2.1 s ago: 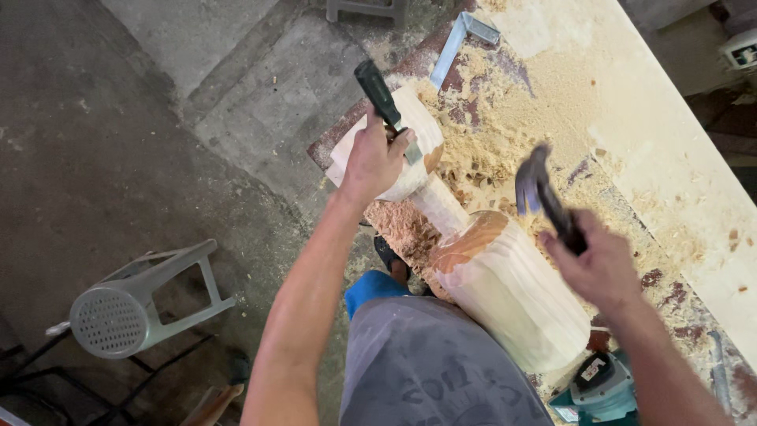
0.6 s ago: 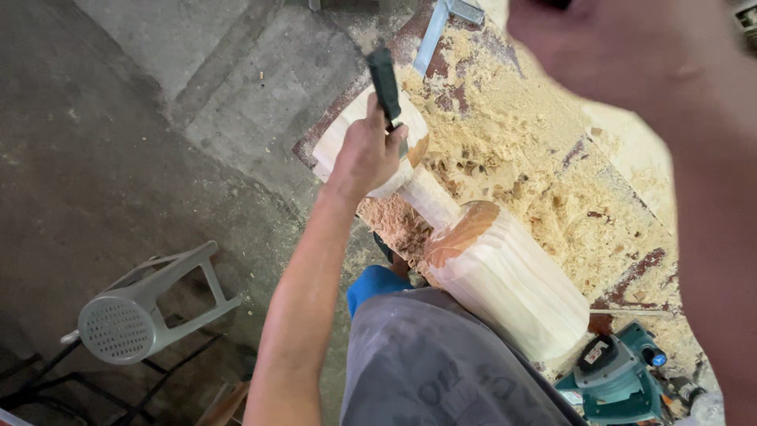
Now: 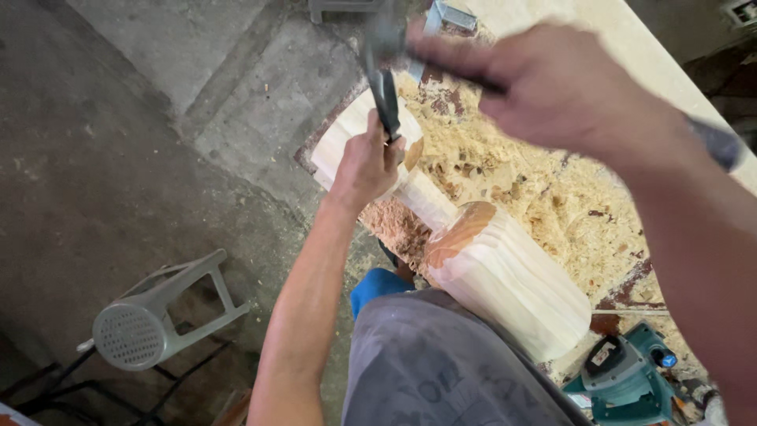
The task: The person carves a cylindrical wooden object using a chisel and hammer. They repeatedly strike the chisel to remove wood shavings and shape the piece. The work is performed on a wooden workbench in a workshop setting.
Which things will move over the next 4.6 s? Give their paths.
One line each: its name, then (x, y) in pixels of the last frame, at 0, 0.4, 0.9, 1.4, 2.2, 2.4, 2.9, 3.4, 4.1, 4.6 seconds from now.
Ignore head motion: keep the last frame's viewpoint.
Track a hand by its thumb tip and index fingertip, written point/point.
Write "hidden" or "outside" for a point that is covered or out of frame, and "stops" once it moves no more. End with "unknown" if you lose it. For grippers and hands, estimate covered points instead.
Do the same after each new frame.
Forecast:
black-handled chisel: (387, 109) (384, 118) (389, 114) (386, 137) (343, 158) (341, 132) (356, 133) (362, 142) (369, 152) (373, 149)
claw hammer: (497, 83) (510, 69) (524, 79) (478, 148) (548, 168) (527, 168) (398, 84) (425, 127) (451, 151) (436, 141)
left hand: (398, 142)/(385, 120) (397, 143)/(380, 118) (400, 141)/(390, 131) (394, 150)/(383, 126) (376, 164)/(372, 158) (365, 142)/(349, 123) (380, 146)/(358, 125) (383, 150)/(365, 136) (381, 162)/(364, 141) (382, 161)/(377, 154)
right hand: (489, 92)/(437, 56) (506, 82)/(470, 48) (505, 73)/(499, 81) (482, 148)/(411, 109) (550, 187)/(522, 121) (537, 179)/(490, 123) (409, 103)/(339, 74) (438, 128)/(357, 101) (449, 154)/(368, 130) (452, 160)/(386, 127)

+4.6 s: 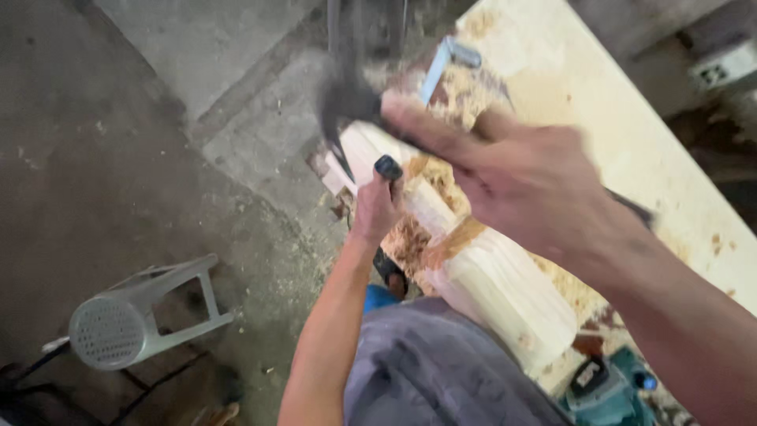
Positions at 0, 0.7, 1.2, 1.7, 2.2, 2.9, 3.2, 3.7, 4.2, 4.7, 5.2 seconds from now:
black-handled chisel: (389, 170) (410, 206) (425, 232) (373, 130) (386, 137) (391, 140) (396, 147) (393, 153) (390, 159) (367, 209) (369, 164)
claw hammer: (461, 148) (482, 202) (500, 194) (545, 189) (508, 115) (491, 134) (507, 150) (517, 203) (526, 200) (535, 251) (533, 231)
left hand: (396, 182)/(392, 175) (390, 177)/(379, 168) (414, 230)/(423, 217) (389, 148)/(374, 126) (399, 157)/(388, 132) (396, 167)/(386, 141) (401, 172)/(397, 156) (400, 172)/(391, 153) (394, 180)/(388, 171) (398, 209)/(392, 215) (384, 176)/(375, 161)
right hand: (473, 167)/(421, 132) (464, 194)/(402, 159) (505, 211)/(466, 165) (527, 190)/(493, 133) (496, 126)/(459, 50) (491, 146)/(447, 91) (501, 168)/(474, 107) (504, 193)/(457, 141) (501, 197)/(487, 143) (520, 260)/(538, 206) (527, 240)/(525, 178)

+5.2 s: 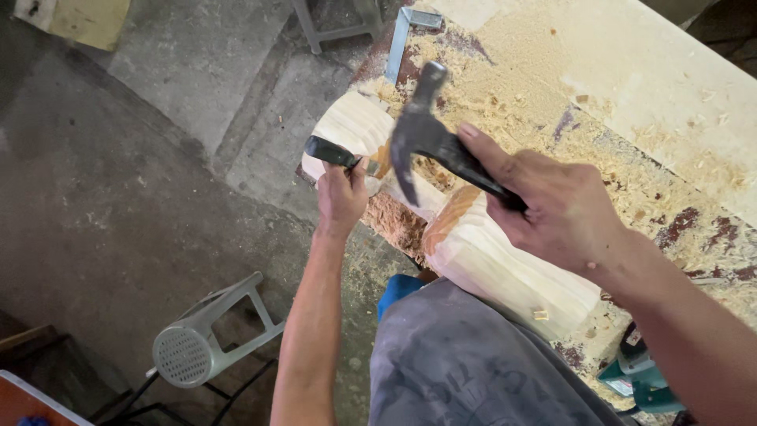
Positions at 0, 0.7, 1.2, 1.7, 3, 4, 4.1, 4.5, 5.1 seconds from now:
black-handled chisel: (343, 157) (356, 165) (364, 171) hidden (290, 273) (319, 153) (330, 145) (344, 139) (354, 147)
claw hammer: (497, 189) (445, 167) (424, 192) (457, 208) (527, 243) (488, 259) (492, 258) (505, 218) (412, 118)
left hand: (362, 165)/(347, 153) (370, 172)/(370, 164) (378, 180)/(370, 161) (383, 184)/(373, 158) (295, 265)/(292, 262) (346, 158)/(340, 152) (358, 153)/(352, 145) (369, 151)/(359, 143) (378, 155)/(364, 140)
right hand: (497, 199)/(471, 135) (410, 187)/(351, 163) (417, 198)/(364, 179) (448, 221)/(408, 195) (509, 249)/(529, 245) (475, 268)/(497, 260) (475, 266)/(497, 254) (489, 228)/(499, 191) (364, 131)/(293, 116)

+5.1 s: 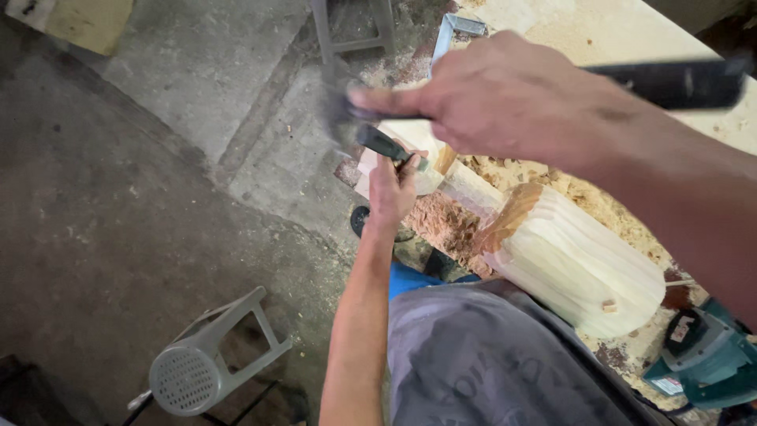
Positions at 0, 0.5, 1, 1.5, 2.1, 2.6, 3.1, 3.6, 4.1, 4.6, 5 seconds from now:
black-handled chisel: (390, 148) (390, 154) (393, 168) hidden hidden hidden (376, 179) (385, 180) (395, 181) (424, 207) (447, 228)
claw hammer: (497, 101) (432, 104) (539, 128) (499, 162) (532, 162) (529, 179) (468, 221) (518, 195) (504, 205) (522, 201) (545, 203)
left hand: (414, 156)/(401, 141) (415, 164)/(399, 146) (410, 171)/(395, 154) (399, 175)/(388, 158) (399, 176)/(392, 167) (401, 179)/(397, 169) (400, 186)/(394, 178) (400, 189)/(400, 173) (402, 186)/(402, 169) (419, 185)/(411, 173) (437, 215)/(445, 197)
right hand: (441, 116)/(366, 101) (416, 122)/(341, 96) (462, 142)/(360, 133) (465, 171)/(397, 171) (444, 175)/(350, 173) (494, 200)/(407, 178) (477, 205)/(424, 208) (479, 219)/(422, 193) (487, 211)/(428, 202) (483, 231)/(429, 199) (517, 223)/(482, 174)

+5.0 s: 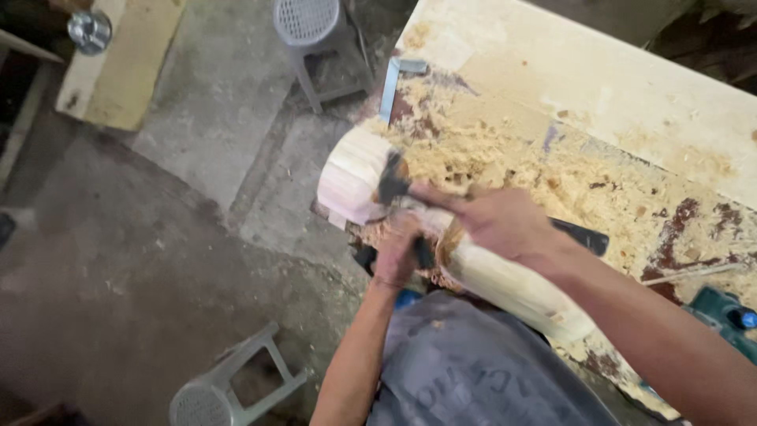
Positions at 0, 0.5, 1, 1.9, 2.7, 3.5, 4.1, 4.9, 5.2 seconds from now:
black-handled chisel: (421, 248) (344, 184) (367, 188) hidden hidden hidden hidden (366, 213) (359, 229)
claw hammer: (479, 213) (505, 202) (432, 164) (445, 182) (464, 206) (475, 207) (459, 222) (449, 230) (442, 260)
left hand: (412, 238)/(415, 220) (368, 188)/(351, 179) (381, 198)/(368, 180) (384, 201)/(379, 185) (379, 202)/(375, 191) (371, 200)/(369, 187) (364, 201)/(371, 200) (367, 211)/(374, 199) (375, 213)/(373, 212)
right hand: (458, 233)/(422, 195) (491, 208)/(468, 166) (428, 175)/(372, 144) (447, 207)/(386, 178) (435, 216)/(388, 198) (448, 226)/(402, 203) (437, 227)/(394, 207) (444, 251)/(391, 235) (423, 268)/(388, 251)

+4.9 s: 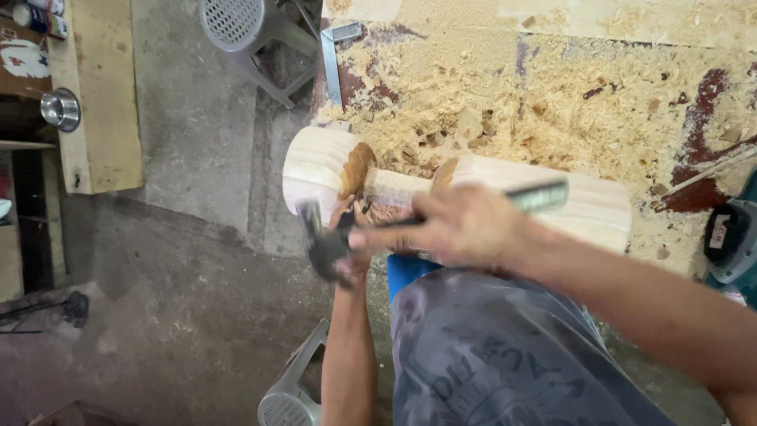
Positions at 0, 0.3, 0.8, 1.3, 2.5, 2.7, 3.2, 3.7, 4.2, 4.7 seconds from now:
black-handled chisel: (348, 220) (350, 236) (356, 245) (358, 249) (357, 242) (376, 239) (345, 199) (349, 199) (353, 199) (329, 218)
claw hammer: (420, 222) (421, 259) (430, 272) (432, 293) (444, 261) (470, 256) (510, 175) (457, 196) (434, 196) (466, 186)
left hand: (348, 219)/(351, 202) (360, 214)/(357, 213) (364, 219)/(361, 214) (365, 224)/(363, 220) (366, 223)/(360, 215) (379, 231)/(369, 223) (363, 193)/(353, 184) (369, 192)/(367, 183) (369, 196)/(358, 188) (378, 209)/(374, 197)
right hand: (423, 246)/(361, 251) (407, 271)/(356, 275) (412, 283)/(363, 298) (427, 304)/(385, 331) (423, 280)/(381, 282) (441, 268)/(388, 277) (492, 192)/(458, 157) (433, 211)/(377, 191) (422, 218)/(375, 204) (443, 202)/(395, 173)

